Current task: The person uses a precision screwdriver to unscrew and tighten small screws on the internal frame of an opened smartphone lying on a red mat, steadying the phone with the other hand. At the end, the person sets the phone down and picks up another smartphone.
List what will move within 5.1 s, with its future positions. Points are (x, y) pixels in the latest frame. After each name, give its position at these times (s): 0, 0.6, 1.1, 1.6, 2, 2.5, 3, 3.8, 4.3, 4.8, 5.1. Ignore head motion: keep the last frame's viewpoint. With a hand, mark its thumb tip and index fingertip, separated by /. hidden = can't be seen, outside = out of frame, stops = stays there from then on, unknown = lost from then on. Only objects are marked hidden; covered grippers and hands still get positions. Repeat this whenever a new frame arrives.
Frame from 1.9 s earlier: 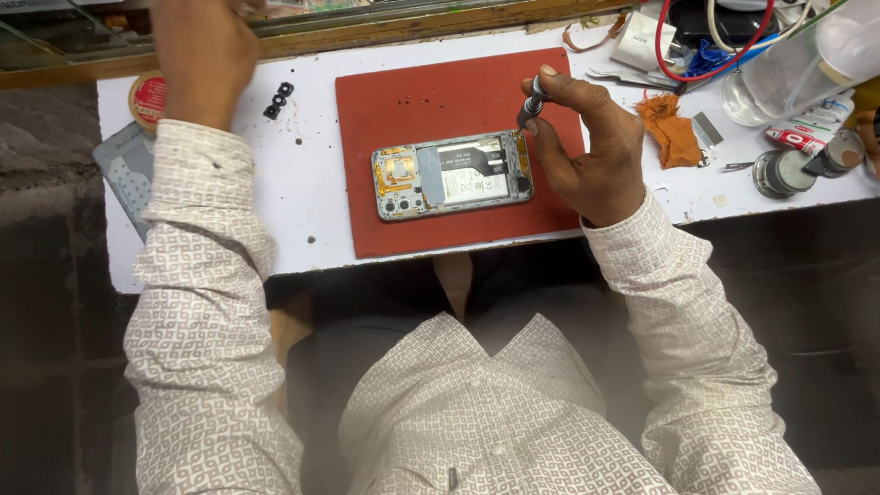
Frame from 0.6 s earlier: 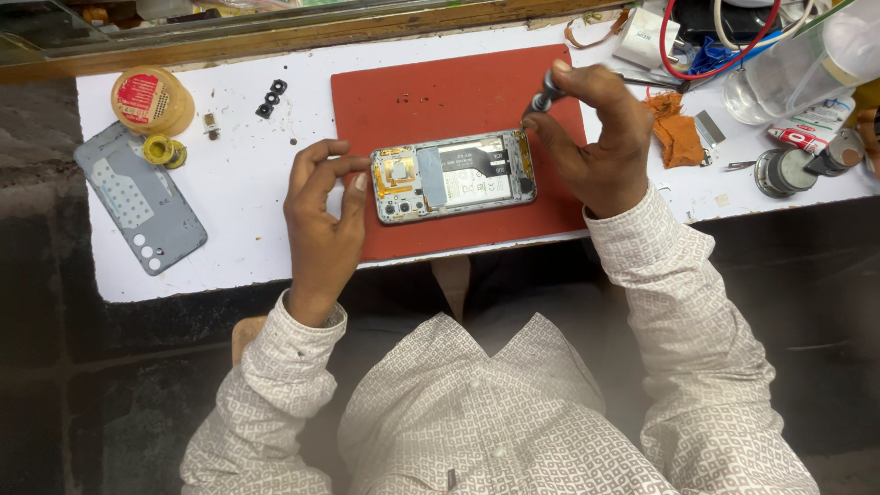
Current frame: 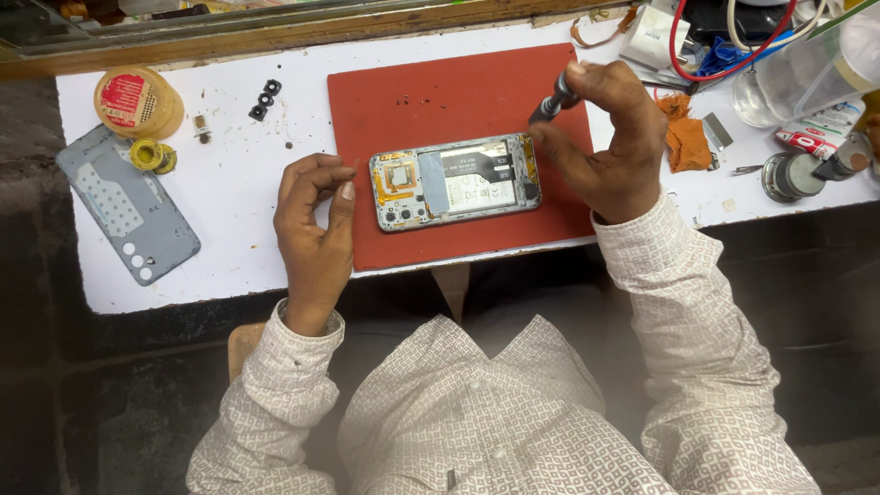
grey precision screwdriver: (553, 103) (546, 107) (540, 115) (537, 123) (536, 122) (554, 118) (606, 120) (587, 129) (529, 160) (449, 174) (450, 176)
left hand: (349, 182)/(351, 177) (353, 188)/(355, 183) (351, 187)/(354, 182) (395, 223)/(366, 169) (404, 242)/(370, 172) (392, 199)/(376, 166) (416, 110)/(395, 114) (363, 111)/(347, 112) (390, 203)/(370, 198) (377, 206)/(359, 201) (379, 206)/(358, 200)
right hand: (529, 124)/(566, 67) (540, 131)/(567, 77) (532, 131)/(554, 83) (527, 140)/(552, 95) (534, 137)/(554, 90) (548, 134)/(588, 83) (582, 135)/(667, 92) (563, 144)/(654, 104) (502, 178)/(592, 127) (433, 187)/(507, 143) (433, 189)/(506, 149)

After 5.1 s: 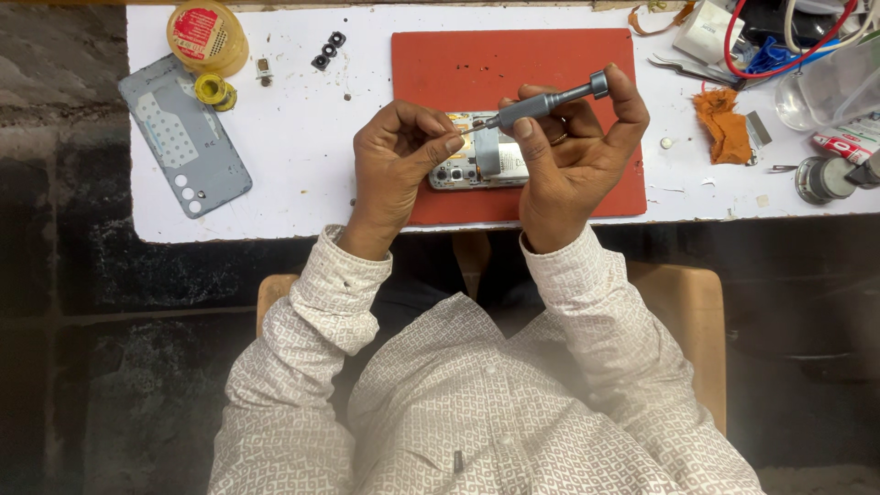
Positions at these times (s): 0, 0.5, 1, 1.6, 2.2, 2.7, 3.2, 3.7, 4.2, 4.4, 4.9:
grey precision screwdriver: (539, 106) (536, 115) (536, 133) (515, 149) (499, 153) (493, 155) (491, 155) (488, 156) (484, 157) stops
left hand: (456, 139)/(437, 131) (456, 138)/(437, 130) (433, 119)/(438, 125) (429, 116)/(439, 127) (428, 117)/(438, 128) (439, 124)/(445, 126) stops
right hand: (518, 120)/(601, 80) (516, 129)/(595, 100) (523, 150)/(591, 103) (505, 169)/(548, 115) (486, 173)/(516, 117) (484, 178)/(504, 123) (477, 182)/(495, 131) (475, 185)/(501, 130) (480, 179)/(505, 132) (479, 196)/(501, 135) (483, 178)/(491, 126)

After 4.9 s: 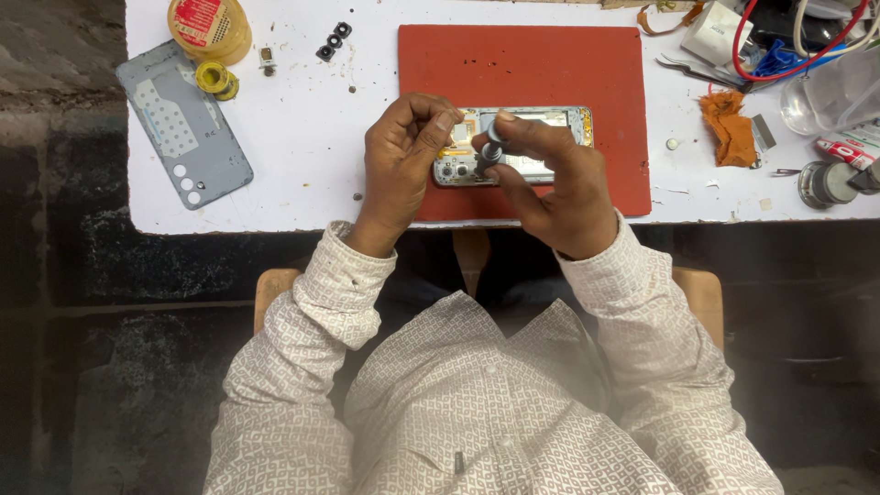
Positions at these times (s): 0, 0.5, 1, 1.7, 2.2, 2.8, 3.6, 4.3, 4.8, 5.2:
grey precision screwdriver: (491, 150) (496, 147) (496, 151) (598, 52) (560, 55) (571, 56) (552, 120) (551, 110) (551, 105) (551, 98)
left hand: (447, 117)/(450, 118) (447, 117)/(452, 119) (450, 116)/(454, 119) (452, 116)/(457, 120) (453, 115)/(456, 118) (453, 115)/(456, 119) (471, 127)/(471, 126) stops
right hand: (491, 170)/(503, 117) (484, 168)/(514, 118) (494, 173)/(512, 126) (577, 58)/(646, 11) (546, 66)/(590, 27) (558, 64)/(604, 29) (539, 132)/(604, 97) (542, 119)/(610, 81) (540, 112)/(609, 75) (540, 105)/(620, 80)

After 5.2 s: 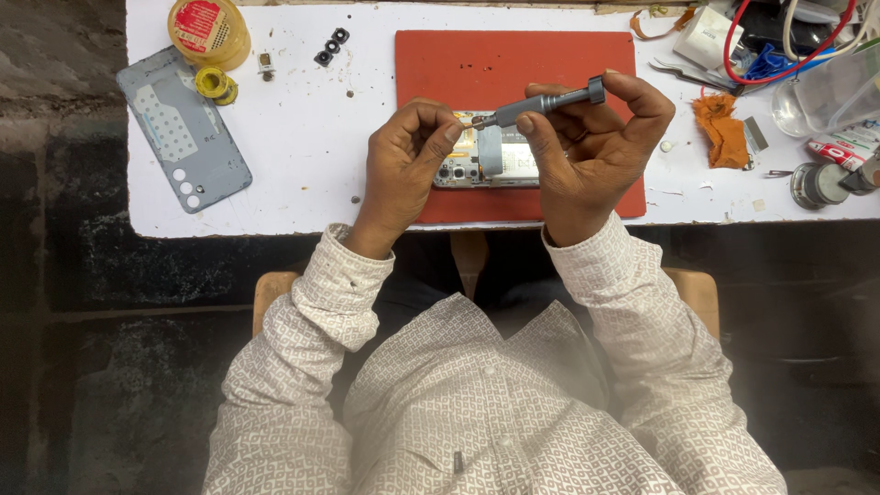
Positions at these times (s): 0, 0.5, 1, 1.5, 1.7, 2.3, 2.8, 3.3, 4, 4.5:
grey precision screwdriver: (536, 106) (523, 108) (518, 108) (508, 110) (497, 110) (499, 111) (491, 108) (482, 106) stops
left hand: (458, 127)/(458, 132) (434, 115)/(439, 106) stops
right hand: (526, 112)/(603, 88) (516, 119)/(566, 78) (508, 119)/(547, 77) (497, 123)/(531, 73) (489, 129)/(517, 74) (491, 122)/(523, 72) (477, 127)/(496, 63) (480, 129)/(498, 66) (480, 133)/(502, 72) (478, 130)/(488, 75)

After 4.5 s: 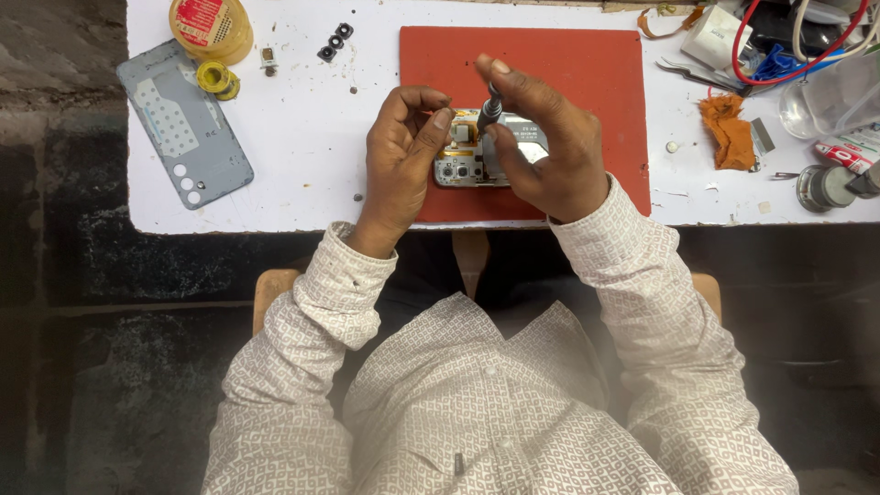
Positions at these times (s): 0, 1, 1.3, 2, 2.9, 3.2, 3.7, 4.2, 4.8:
grey precision screwdriver: (491, 109) (493, 106) (494, 104) (497, 105) (561, 46) (557, 43) (579, 77) (582, 86) (593, 123)
left hand: (444, 114)/(445, 103) (446, 114)/(446, 103) (446, 115)/(446, 103) (445, 115)/(449, 103) (448, 115)/(449, 104) (447, 116)/(449, 105) (471, 134)/(467, 112) (469, 460)/(490, 430) (483, 135)/(483, 130)
right hand: (485, 129)/(498, 73) (486, 123)/(500, 64) (483, 125)/(500, 63) (483, 121)/(504, 64) (543, 51)/(592, 20) (546, 46)/(593, 18) (566, 81)/(638, 54) (570, 90)/(645, 62) (588, 133)/(681, 104)

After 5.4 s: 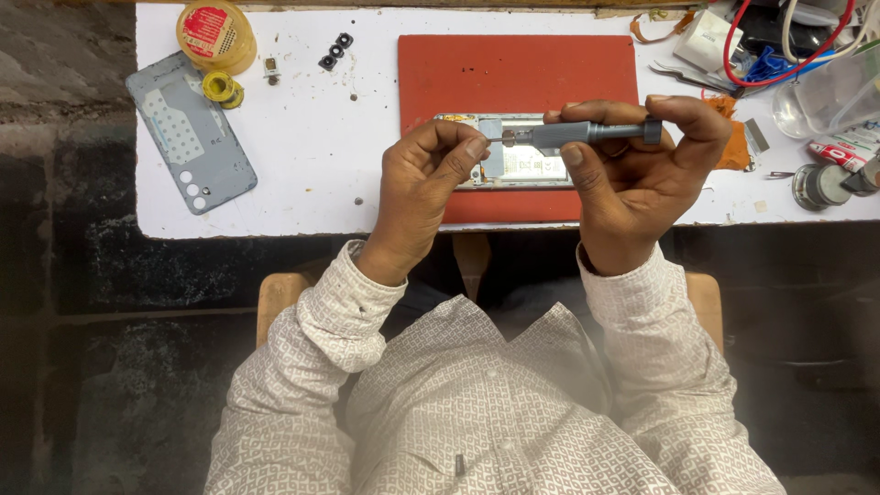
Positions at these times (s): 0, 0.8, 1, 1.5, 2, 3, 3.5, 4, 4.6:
grey precision screwdriver: (572, 135) (579, 118) (558, 103) (521, 89) (521, 88) (518, 85) (541, 83) (534, 88) (531, 88)
left hand: (478, 146)/(483, 147) (464, 138)/(473, 136) (427, 110)/(433, 106) stops
right hand: (568, 143)/(654, 109) (577, 122)/(664, 97) (546, 111)/(622, 75) (507, 99)/(549, 51) (505, 100)/(542, 49) (504, 94)/(544, 46) (549, 71)/(592, 37) (541, 74)/(583, 43) (538, 74)/(579, 43)

